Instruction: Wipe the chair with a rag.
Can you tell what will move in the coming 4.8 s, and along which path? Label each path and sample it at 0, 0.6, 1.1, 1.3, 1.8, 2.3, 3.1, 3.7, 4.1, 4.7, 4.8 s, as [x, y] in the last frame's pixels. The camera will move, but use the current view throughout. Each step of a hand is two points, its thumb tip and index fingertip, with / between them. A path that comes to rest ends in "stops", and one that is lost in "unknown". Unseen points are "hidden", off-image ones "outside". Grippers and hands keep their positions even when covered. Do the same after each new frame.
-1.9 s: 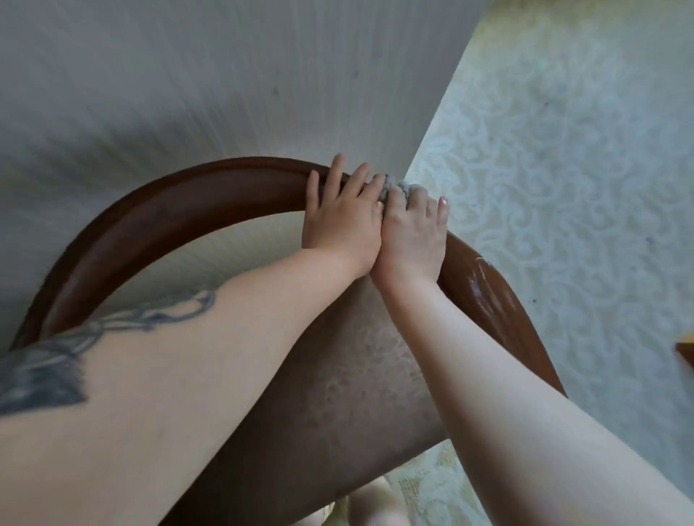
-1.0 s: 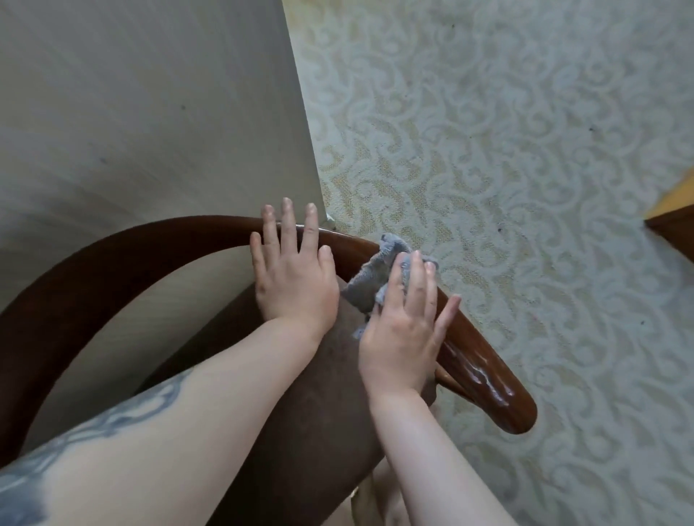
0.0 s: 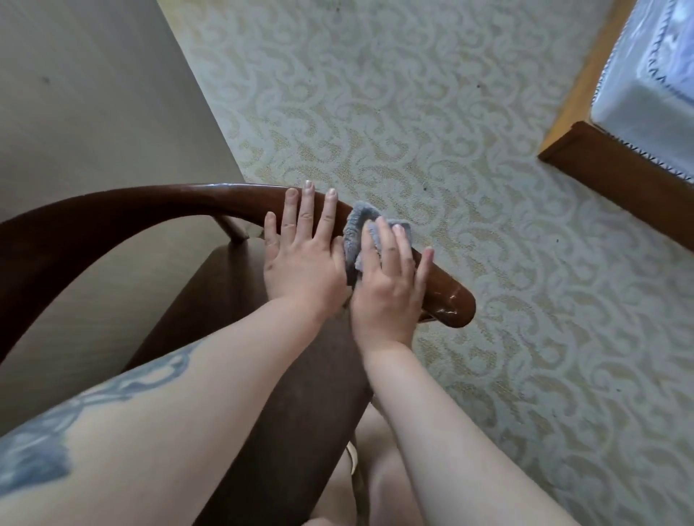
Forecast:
gray cleaning rag: [371, 233] [414, 273] [382, 245] [390, 271] [409, 278] [373, 230] [353, 243] [342, 258] [340, 253] [225, 211] [177, 212]
left hand: [335, 231]/[326, 182] [345, 228]/[328, 182] [345, 225]/[328, 181] [347, 228]/[330, 183] [341, 229]/[323, 183] [381, 257]/[348, 236] [380, 293]/[387, 289] [378, 298]/[384, 296] [376, 291]/[378, 291] [293, 253]/[307, 242] [267, 240]/[283, 229]
right hand: [373, 262]/[375, 228] [419, 282]/[432, 254] [386, 258]/[397, 229] [397, 270]/[409, 237] [406, 263]/[411, 251] [376, 239]/[371, 216] [368, 248]/[346, 269] [360, 273]/[361, 272] [365, 267]/[357, 270] [230, 217]/[179, 176] [179, 213]/[131, 176]

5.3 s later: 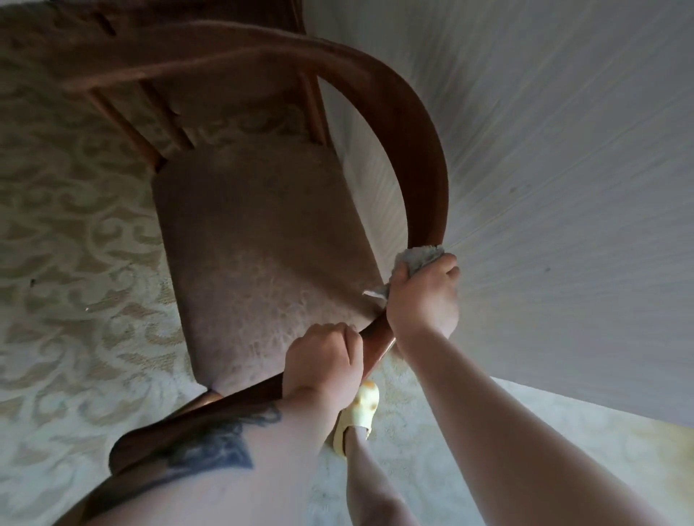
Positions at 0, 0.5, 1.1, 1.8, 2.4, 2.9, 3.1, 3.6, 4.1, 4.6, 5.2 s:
gray cleaning rag: [414, 261] [417, 145] [400, 113] [426, 198] [428, 198] [422, 243] [425, 181] [429, 205] [430, 195] [428, 174] [423, 171]
right hand: [405, 258]/[443, 256] [417, 144]/[439, 136] [394, 130]/[415, 93] [417, 194]/[453, 183] [415, 196]/[455, 184] [408, 238]/[446, 232] [414, 178]/[448, 170] [415, 205]/[451, 193] [418, 191]/[451, 187] [418, 165]/[451, 159] [410, 165]/[450, 146]

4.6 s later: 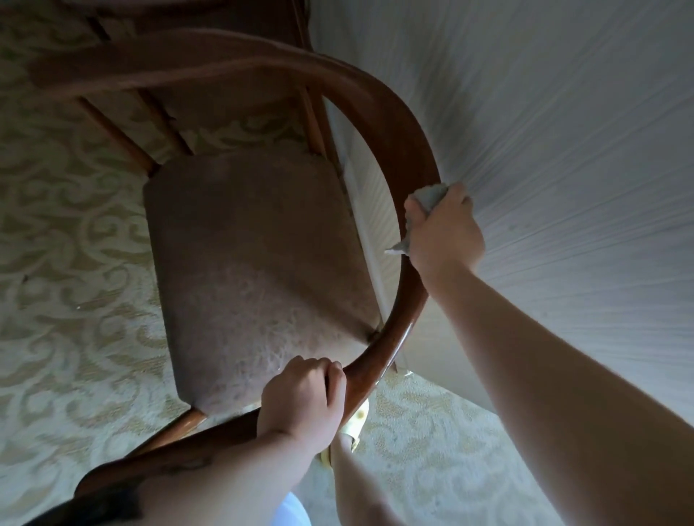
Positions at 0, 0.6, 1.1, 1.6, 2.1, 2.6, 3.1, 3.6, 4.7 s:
gray cleaning rag: [425, 202] [420, 197] [415, 275] [415, 271] [421, 263] [419, 162] [392, 321] [333, 397] [309, 419]
left hand: [330, 356]/[329, 381] [330, 356]/[328, 379] [331, 354]/[329, 380] [331, 354]/[330, 379] [333, 354]/[332, 378] [332, 354]/[331, 377] [332, 356]/[334, 377] [239, 427]/[233, 425] [241, 421]/[238, 426]
right hand: [414, 192]/[450, 187] [407, 191]/[451, 173] [402, 266]/[440, 262] [399, 268]/[439, 257] [399, 256]/[444, 249] [417, 144]/[440, 152] [386, 311]/[419, 314] [317, 381]/[365, 398] [287, 405]/[345, 430]

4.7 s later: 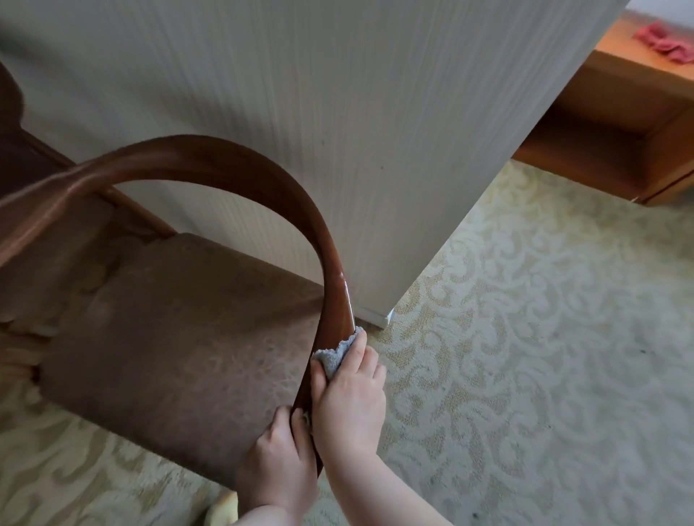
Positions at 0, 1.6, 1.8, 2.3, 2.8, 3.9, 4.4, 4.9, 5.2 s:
gray cleaning rag: [336, 357] [337, 365] [315, 420] [308, 391] [166, 365] [79, 349] [113, 290] [175, 253] [112, 285]
left hand: [297, 400]/[300, 412] [292, 427]/[301, 434] [262, 427]/[282, 445] [253, 435]/[270, 452] [162, 380]/[175, 387] [71, 367]/[30, 339] [93, 347]/[47, 320] [118, 304]/[86, 289] [135, 312]/[110, 297]
right hand: [314, 362]/[363, 340] [319, 377]/[359, 346] [272, 467]/[273, 418] [269, 428]/[272, 398] [167, 376]/[170, 352] [101, 390]/[59, 378] [134, 314]/[101, 292] [177, 284]/[167, 248] [121, 309]/[93, 285]

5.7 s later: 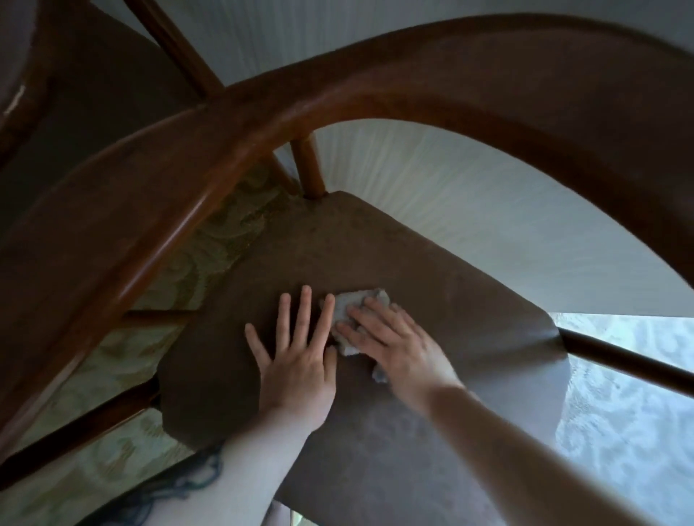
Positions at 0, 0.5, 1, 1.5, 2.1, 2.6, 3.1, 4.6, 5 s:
gray cleaning rag: [359, 314] [446, 281] [507, 337] [535, 402] [507, 502] [500, 481] [393, 390] [199, 340] [339, 360]
left hand: [331, 345]/[327, 292] [340, 327]/[311, 279] [408, 350]/[396, 298] [398, 382]/[399, 331] [307, 432]/[319, 375] [394, 474]/[413, 419] [348, 434]/[354, 380] [160, 336]/[158, 311] [211, 363]/[185, 326]
right hand: [377, 371]/[349, 317] [430, 341]/[435, 282] [480, 382]/[507, 328] [501, 430]/[549, 390] [459, 520]/[510, 492] [451, 503]/[495, 470] [361, 436]/[377, 390] [194, 393]/[171, 358] [325, 404]/[324, 362]

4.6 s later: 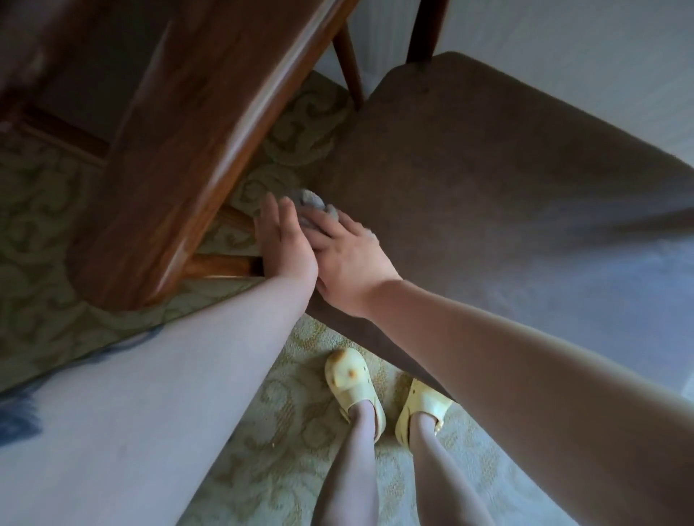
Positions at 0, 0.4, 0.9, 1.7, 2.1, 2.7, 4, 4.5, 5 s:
gray cleaning rag: [314, 212] [462, 226] [550, 293] [669, 384] [657, 261] outside [382, 189] [516, 227] [504, 346]
left hand: [286, 194]/[270, 188] [328, 233]/[300, 197] [442, 264]/[431, 216] [513, 309]/[509, 261] [478, 286]/[477, 230] [449, 217]/[445, 169] [308, 218]/[283, 202] [341, 240]/[302, 211] [474, 292]/[475, 251]
right hand: [312, 264]/[290, 230] [447, 272]/[444, 230] [518, 327]/[534, 289] [626, 375]/[682, 382] [622, 297]/[645, 258] [637, 224]/[687, 195] [400, 248]/[380, 199] [483, 281]/[497, 234] [480, 389]/[493, 347]

